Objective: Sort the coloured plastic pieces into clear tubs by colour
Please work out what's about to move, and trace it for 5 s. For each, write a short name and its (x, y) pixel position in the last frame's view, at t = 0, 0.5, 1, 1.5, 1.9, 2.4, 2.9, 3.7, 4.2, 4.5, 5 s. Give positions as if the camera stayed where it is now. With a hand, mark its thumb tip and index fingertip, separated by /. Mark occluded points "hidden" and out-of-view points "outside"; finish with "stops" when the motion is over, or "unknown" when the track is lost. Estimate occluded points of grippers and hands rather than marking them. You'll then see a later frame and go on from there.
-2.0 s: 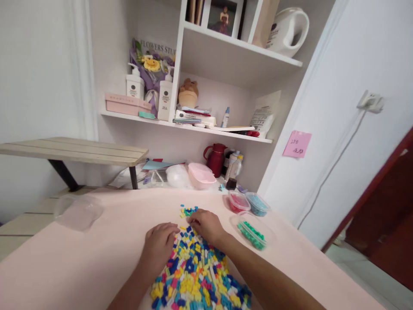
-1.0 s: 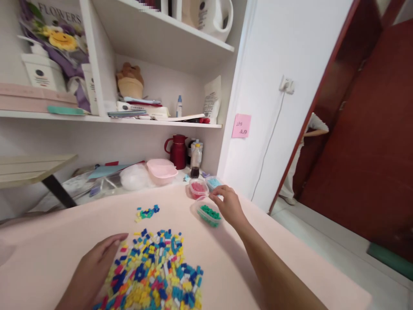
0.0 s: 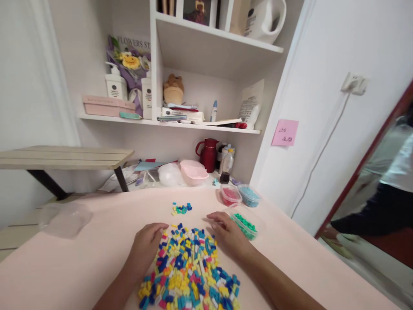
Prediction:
small green plastic piece: hidden hidden hidden hidden hidden hidden (201, 210) (217, 201) hidden hidden hidden
right hand: (214, 226)/(207, 220) (182, 204)/(177, 196) (182, 212)/(177, 218) (207, 216)/(196, 210) (207, 219)/(198, 219) (204, 222)/(196, 220) (206, 212)/(199, 213) (222, 203)/(215, 204) (195, 221)/(191, 209) (195, 220)/(188, 216) (204, 221)/(198, 220)

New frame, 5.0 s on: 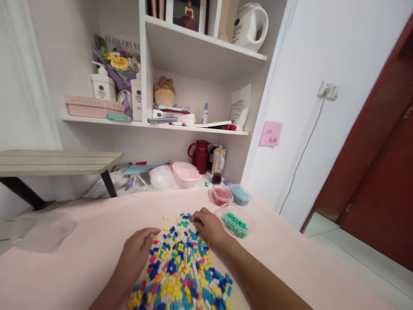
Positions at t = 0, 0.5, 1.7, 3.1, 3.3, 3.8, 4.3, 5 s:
small green plastic piece: hidden (187, 224) (206, 206) hidden hidden hidden hidden hidden
small green plastic piece: hidden hidden hidden (187, 226) (195, 212) (211, 223) stops
right hand: (197, 224)/(191, 223) (191, 226)/(185, 223) (211, 206)/(207, 208) (193, 227)/(187, 228) (200, 213)/(195, 214) (222, 201)/(219, 205) (216, 215)/(213, 215) (213, 215)/(213, 217)

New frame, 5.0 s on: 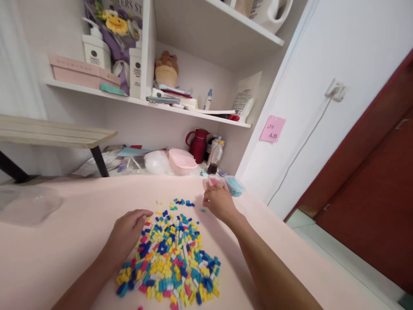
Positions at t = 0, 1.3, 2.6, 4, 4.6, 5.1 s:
right hand: (207, 202)/(206, 203) (208, 204)/(206, 202) (200, 200)/(197, 199) (184, 201)/(177, 197) (181, 215)/(169, 214) (184, 209)/(177, 203)

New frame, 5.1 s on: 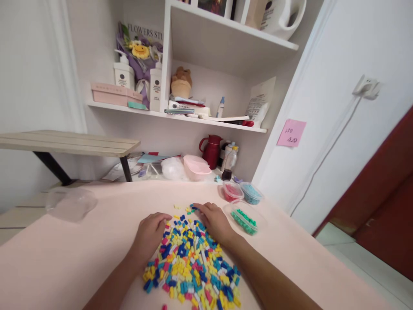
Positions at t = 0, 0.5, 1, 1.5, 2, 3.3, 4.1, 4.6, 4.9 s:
pile of mixed coloured plastic pieces: (189, 261) (189, 261) (189, 261) (189, 261) (189, 261) (189, 261) (189, 261) (189, 261) (179, 257)
small green plastic piece: hidden (197, 215) (237, 196) hidden hidden hidden hidden hidden hidden
small green plastic piece: hidden hidden hidden hidden hidden (207, 203) (248, 206) hidden hidden
left hand: (164, 220)/(172, 221) (165, 220)/(172, 220) (166, 219)/(172, 220) (165, 220)/(172, 221) (163, 222)/(173, 221) (164, 220)/(172, 220) (160, 211)/(163, 210) (165, 217)/(169, 216) (165, 220)/(171, 219)
right hand: (201, 214)/(194, 208) (200, 218)/(195, 216) (243, 196)/(238, 199) (204, 203)/(194, 201) (202, 222)/(187, 211) (209, 205)/(205, 207) (254, 207)/(247, 208) (224, 243)/(214, 218) outside/(176, 284)

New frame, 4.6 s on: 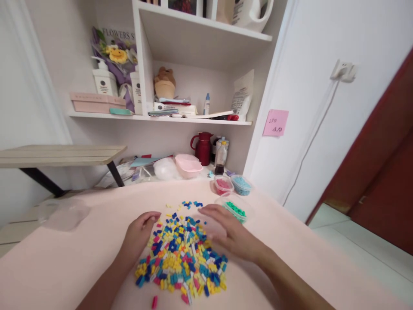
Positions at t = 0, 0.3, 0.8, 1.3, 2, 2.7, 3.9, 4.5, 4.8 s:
pile of mixed coloured plastic pieces: (181, 257) (170, 253) (179, 241) (178, 241) (182, 242) (178, 241) (171, 231) (169, 241) (171, 241)
right hand: (208, 236)/(200, 213) outside/(163, 276) (198, 232)/(190, 214) (200, 225)/(197, 212) (179, 206)/(177, 202) (218, 301)/(211, 234) (203, 246)/(193, 221) (206, 228)/(194, 226) (216, 224)/(205, 223)

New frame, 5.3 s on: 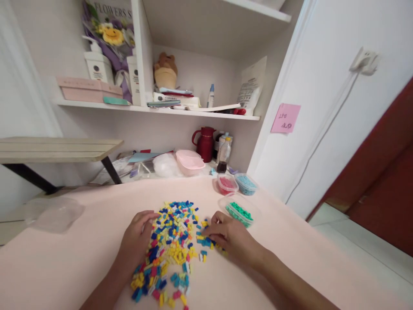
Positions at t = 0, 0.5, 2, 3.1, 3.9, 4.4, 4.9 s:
right hand: (214, 237)/(202, 237) (199, 254)/(189, 239) outside/(163, 290) (226, 231)/(218, 230) (227, 238)/(218, 234) (230, 232)/(219, 231) (227, 229)/(217, 228)

